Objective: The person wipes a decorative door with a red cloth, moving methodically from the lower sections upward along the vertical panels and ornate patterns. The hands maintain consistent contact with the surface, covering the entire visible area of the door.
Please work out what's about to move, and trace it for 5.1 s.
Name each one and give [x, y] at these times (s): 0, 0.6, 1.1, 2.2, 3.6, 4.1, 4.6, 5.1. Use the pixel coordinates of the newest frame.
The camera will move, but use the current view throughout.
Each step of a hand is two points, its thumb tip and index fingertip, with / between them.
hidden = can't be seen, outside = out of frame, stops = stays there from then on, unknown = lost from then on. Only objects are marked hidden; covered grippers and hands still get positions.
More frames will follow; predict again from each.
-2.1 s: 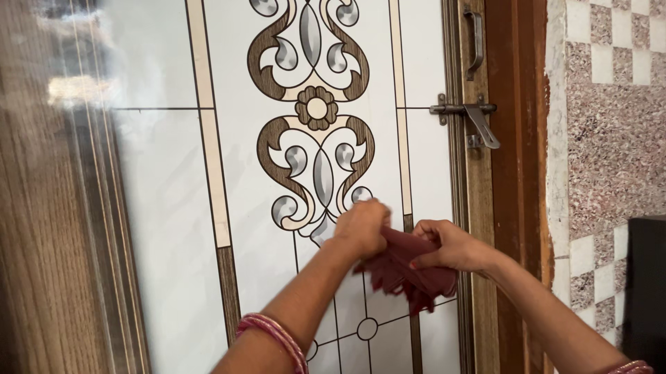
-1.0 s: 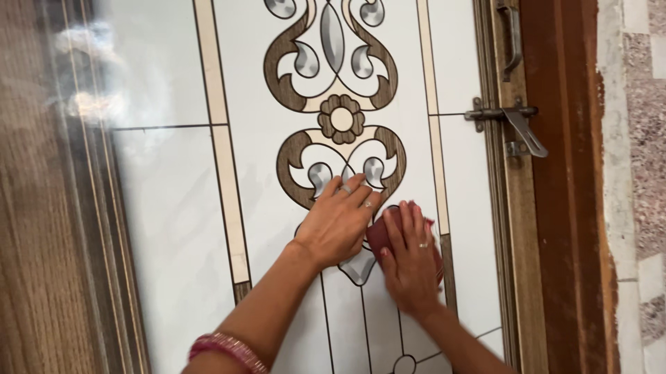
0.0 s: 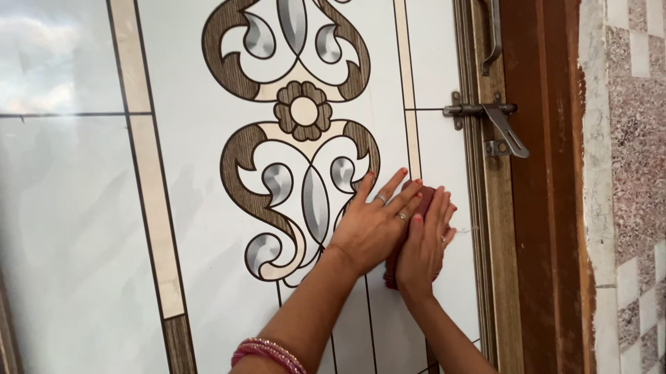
dark red cloth: [413, 231] [409, 230] [407, 245] [418, 229] hidden [428, 220] [421, 215] [421, 212]
left hand: [400, 225]/[419, 194] [384, 222]/[390, 209] [406, 228]/[404, 202] [414, 212]/[408, 193] [418, 213]/[429, 179] [424, 214]/[430, 181] [415, 206]/[427, 171] [399, 214]/[411, 177]
right hand: [420, 213]/[442, 189] [393, 217]/[411, 181] [395, 228]/[414, 195] [408, 208]/[428, 181] [384, 223]/[416, 186] [403, 213]/[420, 193] [394, 203]/[423, 173] [416, 196]/[429, 177]

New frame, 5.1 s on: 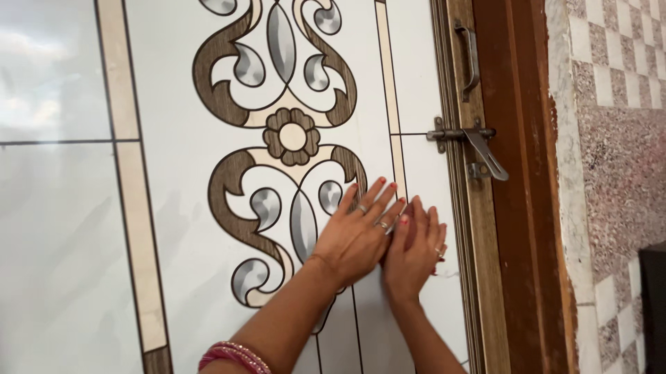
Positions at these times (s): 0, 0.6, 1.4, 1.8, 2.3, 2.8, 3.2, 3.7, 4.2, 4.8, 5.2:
dark red cloth: [408, 235] [431, 217] [440, 279] [418, 300] [351, 262] [298, 224] [289, 173] [251, 138] [157, 102] [120, 38] outside
left hand: [387, 237]/[398, 201] [410, 227]/[419, 192] [410, 286]/[417, 240] [394, 290]/[401, 248] [310, 271]/[331, 218] [247, 225]/[250, 158] [229, 181]/[227, 120] [161, 163]/[131, 98] [55, 86]/[23, 12] outside outside
right hand: [403, 219]/[415, 200] [424, 205]/[435, 186] [436, 264]/[453, 248] [411, 281]/[435, 271] [326, 260]/[344, 221] [260, 220]/[282, 177] [249, 173]/[263, 126] [203, 152]/[202, 97] [93, 110]/[86, 45] [31, 20]/outside outside

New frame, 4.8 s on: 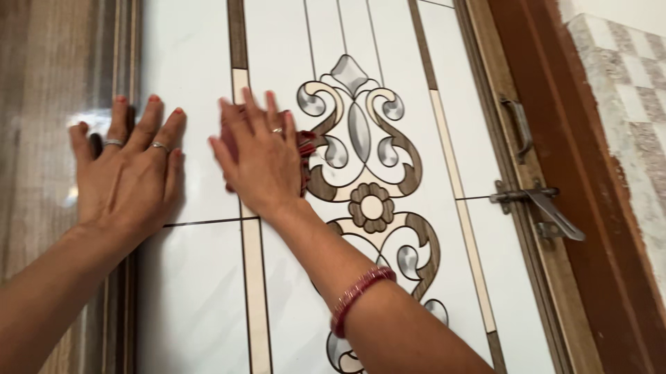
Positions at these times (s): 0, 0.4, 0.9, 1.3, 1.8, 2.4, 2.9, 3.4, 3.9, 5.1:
dark red cloth: [260, 148] [282, 120] [214, 119] [245, 77] [180, 63] [276, 50] [297, 53] [372, 68] [265, 60] outside
left hand: [173, 154]/[176, 114] [186, 115]/[186, 78] [154, 97]/[147, 63] [161, 82]/[141, 43] [141, 47]/[112, 1] [220, 71]/[211, 17] [258, 56]/[249, 16] [284, 71]/[272, 34] [207, 50]/[197, 8] outside
right hand: [211, 143]/[223, 100] [243, 120]/[248, 79] [171, 127]/[162, 80] [194, 63]/[201, 29] [133, 66]/[127, 31] [234, 26]/[242, 3] [261, 38]/[264, 13] [349, 40]/[361, 31] [224, 61]/[227, 24] outside

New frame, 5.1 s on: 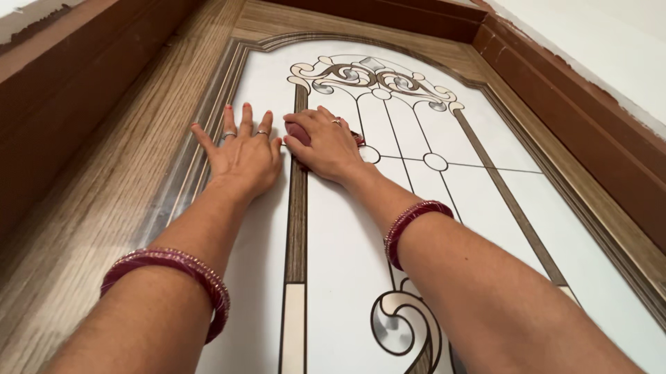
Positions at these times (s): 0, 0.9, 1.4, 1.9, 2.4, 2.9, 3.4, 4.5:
dark red cloth: [317, 135] [335, 122] [341, 126] [386, 137] [392, 174] [382, 217] [397, 269] [436, 328]
left hand: [275, 140]/[266, 115] [297, 114]/[287, 91] [301, 120]/[298, 94] [320, 134]/[314, 109] [327, 174]/[321, 147] [322, 234]/[326, 194] [319, 294]/[319, 244] [352, 367]/[329, 297]
right hand: [288, 141]/[289, 119] [304, 118]/[304, 102] [306, 114]/[314, 105] [353, 120]/[366, 111] [353, 155]/[368, 142] [334, 213]/[348, 182] [342, 267]/[359, 226] [365, 336]/[388, 271]

